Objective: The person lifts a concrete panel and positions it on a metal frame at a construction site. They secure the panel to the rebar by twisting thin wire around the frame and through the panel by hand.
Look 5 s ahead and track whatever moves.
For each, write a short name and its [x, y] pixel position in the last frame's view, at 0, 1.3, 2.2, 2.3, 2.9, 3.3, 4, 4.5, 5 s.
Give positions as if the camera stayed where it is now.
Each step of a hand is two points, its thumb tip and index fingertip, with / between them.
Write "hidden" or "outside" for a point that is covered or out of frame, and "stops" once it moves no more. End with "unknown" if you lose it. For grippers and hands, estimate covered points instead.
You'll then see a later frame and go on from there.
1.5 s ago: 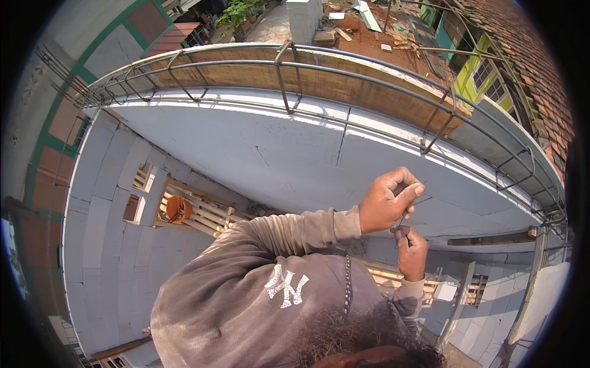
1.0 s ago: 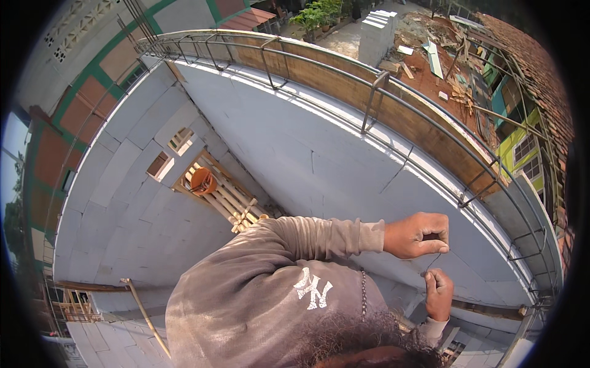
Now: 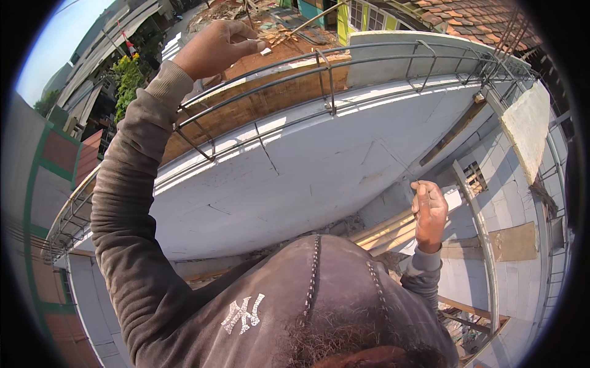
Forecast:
thin tie wire: [398, 163] [368, 173] [358, 177] [361, 176] [354, 154] [354, 152] [352, 153] [349, 149] [332, 124]
left hand: [262, 48]/[257, 40] [251, 72]/[242, 74] [244, 70]/[242, 68] [245, 72]/[244, 70] [242, 66]/[238, 60] [245, 65]/[236, 59] [248, 63]/[238, 56] [250, 63]/[239, 58] [253, 60]/[242, 50]
right hand: [422, 186]/[414, 185] [382, 186]/[380, 190] [372, 189]/[372, 193] [373, 190]/[373, 194] [373, 178]/[376, 184] [372, 174]/[375, 181] [370, 177]/[373, 185] [367, 171]/[369, 177] [352, 139]/[358, 147]

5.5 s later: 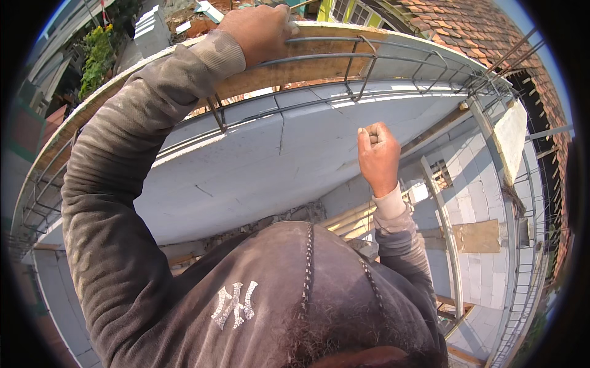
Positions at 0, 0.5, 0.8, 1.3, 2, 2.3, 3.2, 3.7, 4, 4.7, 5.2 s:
thin tie wire: [336, 110] [337, 98] [335, 100] [344, 101] [344, 114] [345, 118] [340, 119] [335, 109] [329, 104] [347, 120] [347, 120]
left hand: [272, 47]/[259, 39] [287, 28]/[275, 29] [289, 29]/[272, 34] [294, 26]/[278, 27] [279, 34]/[272, 32] [271, 35]/[264, 34] [287, 34]/[281, 33] [292, 31]/[287, 33] [292, 29]/[274, 22] [290, 29]/[272, 26] [294, 35]/[285, 24]
right hand: [363, 130]/[366, 138] [358, 113]/[365, 123] [350, 110]/[358, 119] [349, 103]/[356, 109] [337, 110]/[342, 111] [337, 102]/[344, 105] [341, 129]/[343, 134] [337, 119]/[341, 120] [330, 112]/[333, 110] [386, 14]/[382, 21] [295, 36]/[297, 39]

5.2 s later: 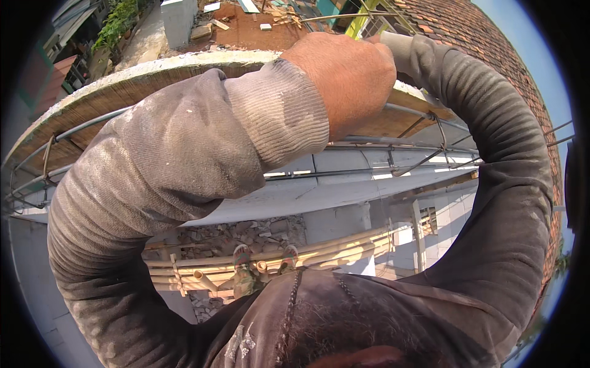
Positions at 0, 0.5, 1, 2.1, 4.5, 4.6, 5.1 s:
thin tie wire: [373, 179] [373, 179] [372, 184] [445, 133] [383, 217] [376, 199] [391, 214]
left hand: [366, 86]/[357, 65] [362, 91]/[360, 67] [364, 86]/[358, 66] [367, 82]/[342, 62] [434, 97]/[427, 90] [438, 103]/[415, 98] [433, 93]/[406, 87]
right hand: [347, 69]/[345, 71] [360, 82]/[357, 84] [372, 68]/[368, 70] [459, 118]/[460, 114] [379, 270]/[368, 268] [381, 265]/[370, 264] [409, 264]/[392, 259]

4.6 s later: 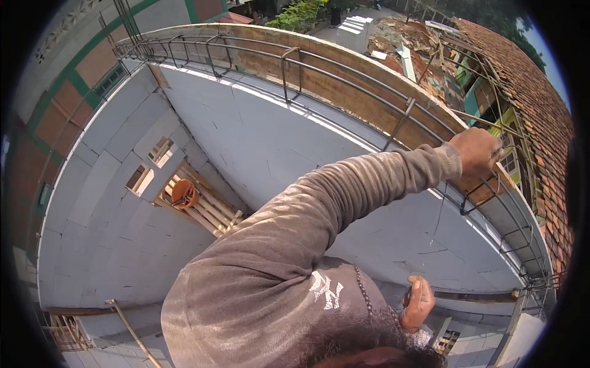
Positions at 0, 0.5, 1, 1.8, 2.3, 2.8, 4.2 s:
thin tie wire: [441, 210] [446, 204] [447, 213] [444, 207] [443, 209] [490, 181] [491, 184]
left hand: [498, 159]/[486, 155] [491, 141]/[479, 138] [491, 150]/[483, 142] [480, 167]/[477, 160] [483, 167]/[479, 160] [480, 165]/[478, 160] [486, 165]/[485, 161]
right hand: [418, 280]/[408, 280] [443, 273]/[431, 269] [442, 275]/[434, 267] [426, 285]/[419, 279] [418, 281]/[420, 274] [504, 188]/[509, 174] [505, 190]/[502, 183]

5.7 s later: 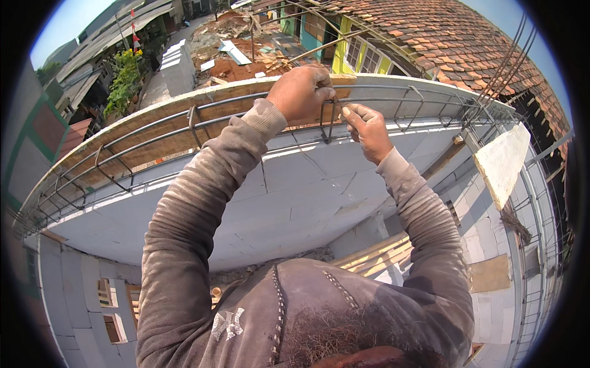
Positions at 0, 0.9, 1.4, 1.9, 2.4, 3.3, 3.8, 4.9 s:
thin tie wire: [337, 108] [349, 98] [351, 100] [338, 158] stops
left hand: [330, 93]/[325, 91] [334, 99]/[328, 96] [335, 99]/[332, 100] [335, 98]/[340, 94] [333, 100]/[337, 99] [330, 105]/[322, 79] [324, 207]/[312, 206] [411, 206]/[443, 175]
right hand: [345, 112]/[340, 117] [335, 96]/[360, 90] [347, 103]/[352, 114] [407, 169]/[409, 182] [370, 224]/[372, 232] [364, 246]/[367, 253] [482, 228]/[472, 225] [502, 173]/[496, 162]

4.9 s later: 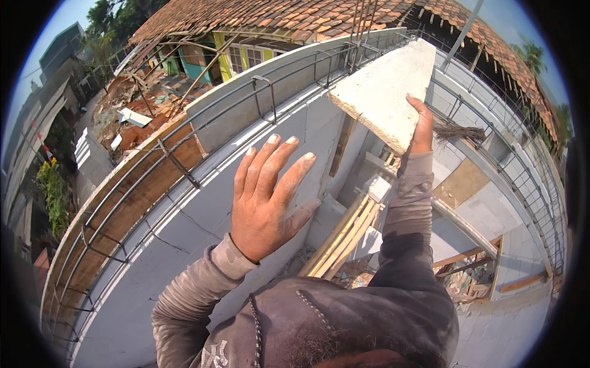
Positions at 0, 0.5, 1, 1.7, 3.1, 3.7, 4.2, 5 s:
long pale concrete panel: [387, 90] [369, 55] [381, 52] [324, 69] [102, 310] [122, 296] [142, 316] [129, 322]
left hand: [304, 205]/[310, 159] [301, 192]/[294, 143] [361, 93]/[327, 51] [246, 76]/[236, 72] [95, 361]/[101, 362] [153, 347]/[161, 341] unknown
right hand: [409, 98]/[397, 90] [386, 37]/[380, 38] [372, 33]/[365, 40] [376, 61]/[401, 45] [224, 97]/[235, 69] [177, 157]/[186, 122] [194, 186]/[190, 153] [173, 212]/[172, 175]

